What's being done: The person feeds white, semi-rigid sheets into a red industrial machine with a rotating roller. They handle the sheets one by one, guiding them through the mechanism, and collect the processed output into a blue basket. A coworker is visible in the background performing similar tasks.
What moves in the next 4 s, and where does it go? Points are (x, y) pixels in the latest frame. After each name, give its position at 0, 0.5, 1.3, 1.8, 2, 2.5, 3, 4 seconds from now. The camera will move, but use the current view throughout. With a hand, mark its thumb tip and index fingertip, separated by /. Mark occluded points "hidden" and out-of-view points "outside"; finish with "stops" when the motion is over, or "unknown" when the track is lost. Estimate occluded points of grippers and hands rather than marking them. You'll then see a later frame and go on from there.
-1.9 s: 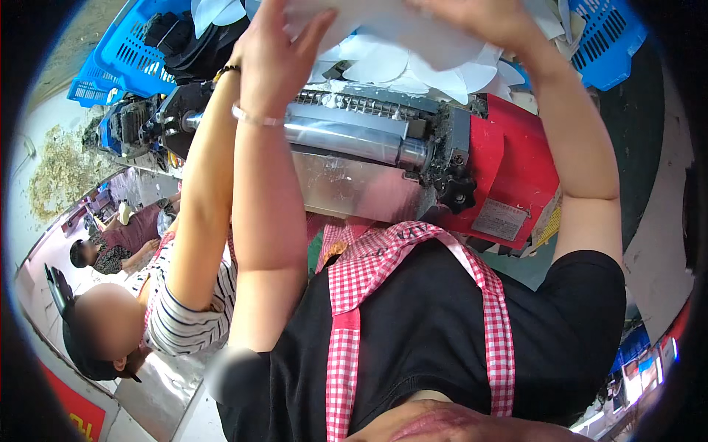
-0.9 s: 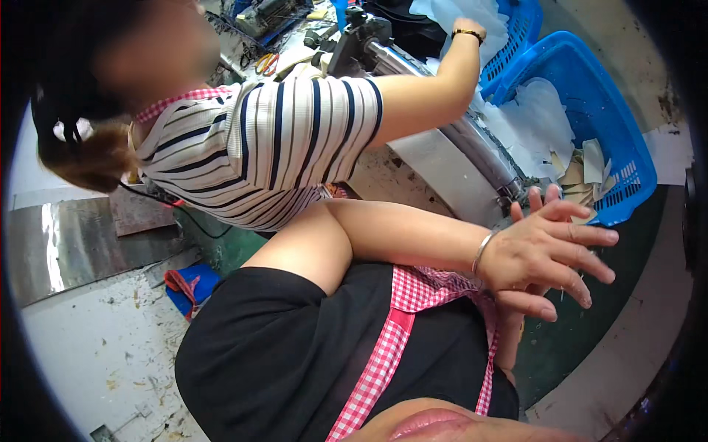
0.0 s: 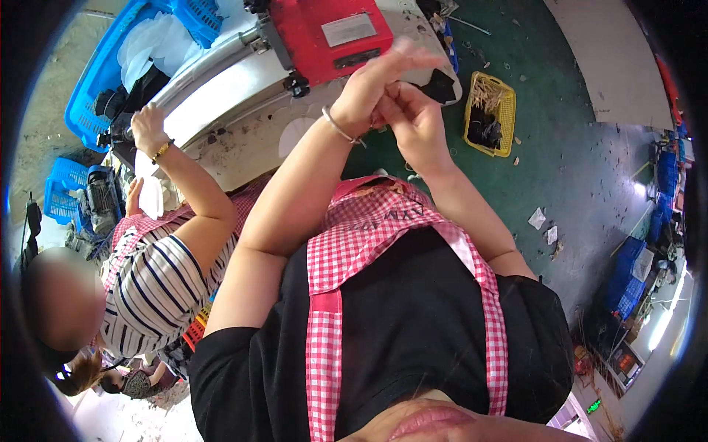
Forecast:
stack of white semicircular sheets: (294, 135) (294, 135) (294, 135) (294, 135) (294, 135) (294, 135) (294, 135) (274, 132)
left hand: (368, 36)/(418, 59) (388, 62)/(384, 35) (385, 82)/(380, 66) (302, 49)/(343, 54) (323, 43)/(387, 29) (476, 158)/(463, 65) (350, 137)/(363, 97) (290, 161)/(286, 138)
right hand: (378, 100)/(371, 99) (421, 107)/(385, 72) (362, 82)/(372, 45) (343, 146)/(341, 120) (360, 120)/(346, 72) (447, 72)/(397, 19) (332, 203)/(299, 162) (320, 118)/(319, 111)

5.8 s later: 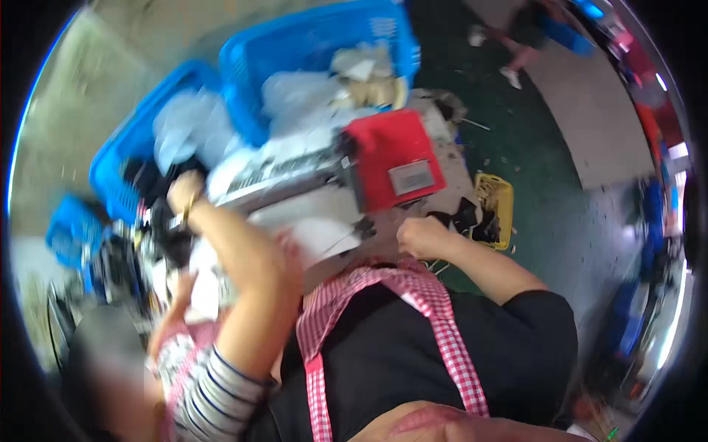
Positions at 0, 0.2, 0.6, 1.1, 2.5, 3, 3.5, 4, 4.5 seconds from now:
stack of white semicircular sheets: (326, 238) (316, 257) (297, 255) (289, 231) (293, 240) (292, 251) (309, 254) (282, 244) (286, 243)
left hand: (283, 227)/(273, 217) (306, 247)/(297, 237) (250, 241)/(265, 236) (292, 224)/(283, 221) (276, 213)/(278, 225) (259, 250)/(255, 234) (305, 259)/(300, 244) (266, 232)/(257, 226) (292, 264)/(289, 259)
right hand: (395, 245)/(395, 237) (331, 220)/(329, 209) (310, 213)/(315, 208) (278, 158)/(280, 159) (286, 166)/(288, 160) (291, 202)/(290, 194) (332, 250)/(320, 233) (296, 208)/(309, 208) (288, 203)/(303, 203)

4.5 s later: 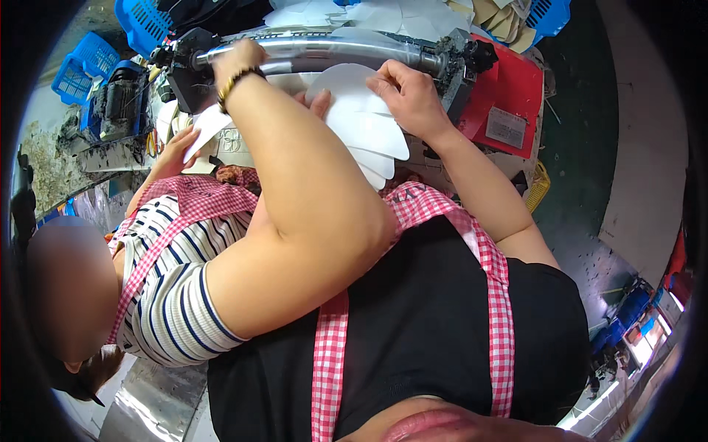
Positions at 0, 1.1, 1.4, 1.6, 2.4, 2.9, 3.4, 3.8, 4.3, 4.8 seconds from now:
stack of white semicircular sheets: (365, 135) (351, 155) (352, 141) (319, 179) (354, 149) (324, 168) (333, 145) (304, 168) (375, 170) (349, 171)
white semicircular sheet: hidden (356, 98) (358, 106) (359, 112) hidden hidden hidden hidden hidden hidden
left hand: (339, 152)/(335, 142) (328, 104)/(323, 119) (325, 99)/(331, 102) (306, 141)/(311, 129) (340, 100)/(321, 113) (308, 138)/(319, 131) (317, 94)/(323, 101) (301, 117)/(313, 112) (346, 128)/(353, 133) (328, 122)/(335, 125)
right hand: (365, 78)/(380, 85) (360, 47)/(367, 44) (374, 39)/(373, 41) (373, 130)/(375, 129) (377, 38)/(382, 36) (375, 107)/(377, 108) (359, 38)/(356, 35) (354, 59)/(359, 47) (352, 21)/(337, 13) (359, 93)/(365, 80)

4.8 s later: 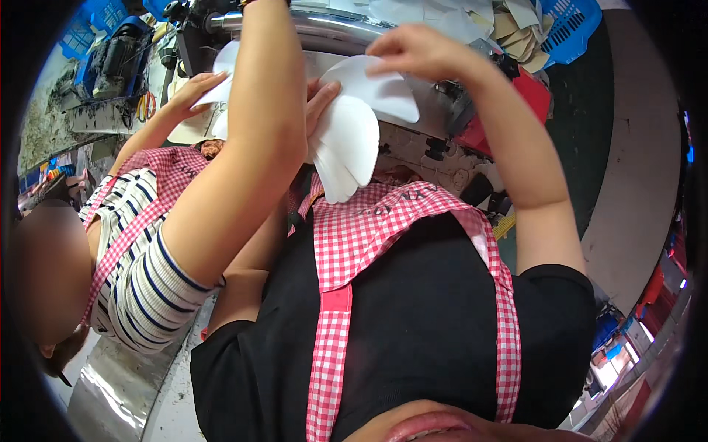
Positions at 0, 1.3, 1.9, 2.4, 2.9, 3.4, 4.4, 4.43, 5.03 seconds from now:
stack of white semicircular sheets: (345, 147) (377, 116) (362, 105) (349, 133) (352, 141) (356, 146) (366, 104) (369, 99) (358, 124)
white semicircular sheet: hidden hidden hidden hidden (372, 81) (361, 65) hidden hidden hidden
left hand: (332, 91)/(337, 97) (355, 63)/(359, 71) (353, 61)/(348, 71) (342, 85)/(348, 94) (346, 81)/(347, 88) (341, 95)/(356, 100) (347, 55)/(329, 75) (353, 50)/(337, 72) (337, 81)/(332, 79)
right hand: (371, 64)/(378, 55) (399, 74)/(408, 79) (397, 22)/(401, 22) (395, 56)/(401, 58) (396, 64)/(404, 66) (382, 74)/(385, 75) (392, 20)/(394, 20) (393, 20)/(394, 21) (388, 55)/(394, 53)

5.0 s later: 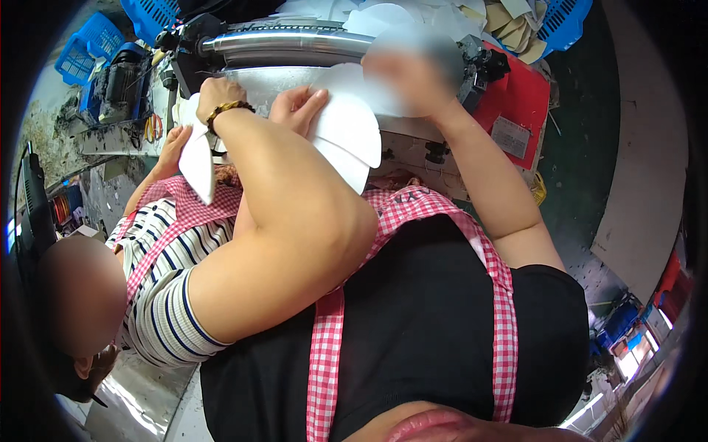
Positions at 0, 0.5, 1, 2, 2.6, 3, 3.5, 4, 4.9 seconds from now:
stack of white semicircular sheets: (348, 138) (354, 110) (364, 136) (344, 159) (366, 153) (355, 156) (367, 161) (369, 124) (358, 122)
left hand: (323, 100)/(320, 96) (336, 90)/(332, 86) (331, 106)/(326, 84) (340, 94)/(339, 91) (340, 128)/(341, 87) (344, 120)/(344, 96) (341, 143)/(346, 126) (339, 89)/(337, 87) (336, 78)/(332, 87)
right hand: (368, 70)/(376, 66) (372, 26)/(371, 24) (380, 69)/(385, 62) (366, 22)/(375, 26) (378, 54)/(378, 49) (369, 37)/(367, 35) (381, 128)/(370, 119) (391, 92)/(396, 88) (373, 24)/(381, 27)

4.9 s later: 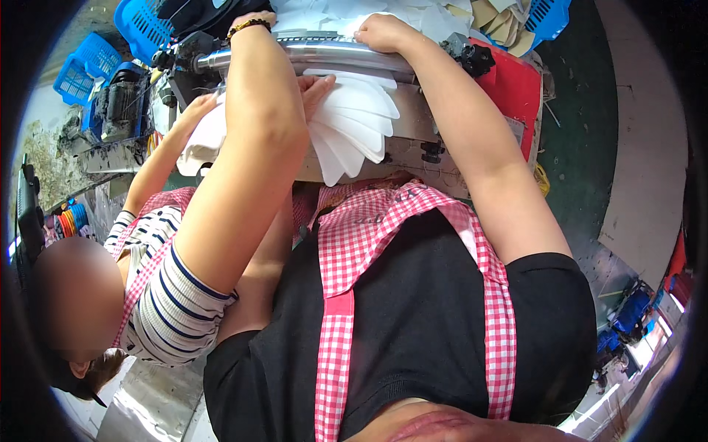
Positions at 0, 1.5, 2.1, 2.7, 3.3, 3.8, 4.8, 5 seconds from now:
stack of white semicircular sheets: (348, 127) (349, 143) (367, 171) (376, 177) (351, 131) (354, 165) (357, 158) (359, 168)
left hand: (323, 86)/(321, 96) (304, 95)/(321, 98) (341, 172)/(332, 154) (341, 141)/(340, 134) (333, 96)/(330, 101) (322, 138)/(321, 142) (332, 107)/(331, 100) (344, 122)/(347, 118)
right hand: (354, 31)/(362, 33) (363, 82)/(370, 80) (372, 153)/(368, 135) (366, 44)/(369, 31) (362, 36)/(365, 39) (365, 83)/(368, 83) (370, 84)/(384, 93) (372, 93)/(392, 102)

